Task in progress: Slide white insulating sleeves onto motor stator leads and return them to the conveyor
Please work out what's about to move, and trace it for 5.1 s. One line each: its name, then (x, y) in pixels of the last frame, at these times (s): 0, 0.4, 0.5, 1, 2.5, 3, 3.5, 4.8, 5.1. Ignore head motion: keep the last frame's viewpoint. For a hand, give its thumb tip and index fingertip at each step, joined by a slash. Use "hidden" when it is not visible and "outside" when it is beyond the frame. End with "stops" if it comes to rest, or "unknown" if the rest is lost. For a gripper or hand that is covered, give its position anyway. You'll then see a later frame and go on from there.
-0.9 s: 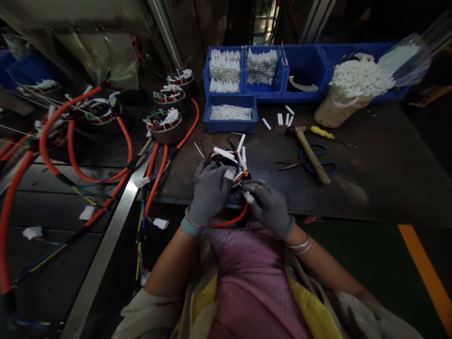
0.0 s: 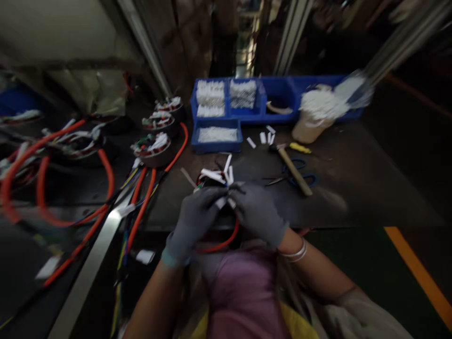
motor stator with orange cable: (218, 191) (213, 191) (211, 188) (211, 186) (211, 195) (207, 199) (210, 196) stops
white insulating sleeve: (251, 142) (251, 142) (251, 142) (251, 142) (229, 165) hidden hidden hidden hidden
left hand: (221, 199)/(227, 193) (221, 199)/(222, 196) (219, 201)/(221, 197) (218, 200)/(218, 206) (205, 244)/(200, 236) unknown
right hand: (228, 200)/(226, 201) (229, 195)/(228, 195) (222, 198)/(220, 195) (211, 190)/(215, 191) (229, 174)/(224, 162) (211, 212)/(213, 215) (221, 218)/(217, 217) (242, 196)/(233, 194) (239, 205)/(227, 204)

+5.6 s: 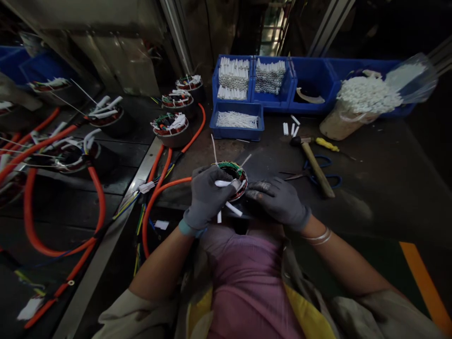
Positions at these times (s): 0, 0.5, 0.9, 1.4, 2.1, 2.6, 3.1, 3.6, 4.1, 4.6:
white cable tie: hidden hidden hidden hidden hidden hidden (185, 179) (190, 183) (207, 179) (225, 174)
left hand: (236, 180)/(229, 184) (237, 179)/(231, 181) (222, 210)/(236, 185) (233, 200)/(233, 187) (238, 198)/(238, 184) (236, 191)/(229, 178) (227, 195)/(221, 192) (230, 206)/(227, 184) (224, 197)/(228, 174) (229, 193)/(224, 189)
right hand: (255, 196)/(244, 195) (239, 194)/(235, 192) (244, 202)/(238, 192) (239, 195)/(241, 192) (242, 195)/(238, 191) (248, 192)/(248, 187) (241, 192)/(239, 191) (243, 201)/(230, 191) (242, 198)/(240, 194) (245, 186)/(247, 182)

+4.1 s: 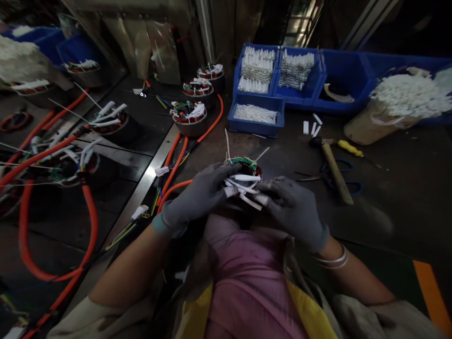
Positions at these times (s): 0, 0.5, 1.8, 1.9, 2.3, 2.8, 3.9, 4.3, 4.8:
white cable tie: (222, 170) (240, 168) hidden hidden (231, 170) (229, 171) (239, 167) (233, 165) hidden
left hand: (238, 190)/(243, 168) (243, 187)/(238, 182) (245, 185)/(241, 182) (246, 184)/(241, 182) (246, 188)/(244, 183) (244, 203)/(247, 185) (249, 191)/(245, 189) (245, 187)/(250, 177) (251, 187)/(251, 180)
right hand: (257, 193)/(254, 189) (260, 182)/(261, 178) (262, 179)/(255, 173) (260, 181)/(255, 173) (259, 181)/(256, 179) (266, 192)/(260, 183) (255, 185)/(253, 176) (280, 170)/(275, 159) (378, 115)/(386, 105)

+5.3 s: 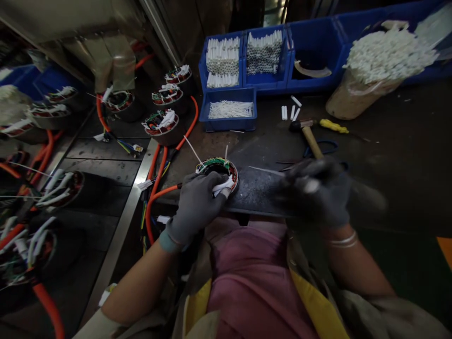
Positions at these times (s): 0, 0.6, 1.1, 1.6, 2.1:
white cable tie: (267, 170) (246, 210) (238, 194) (233, 188) (230, 186)
right hand: (302, 176)/(310, 175) (264, 236)/(271, 234) (240, 196)/(241, 193) (240, 191)/(233, 187) (237, 189)/(228, 184)

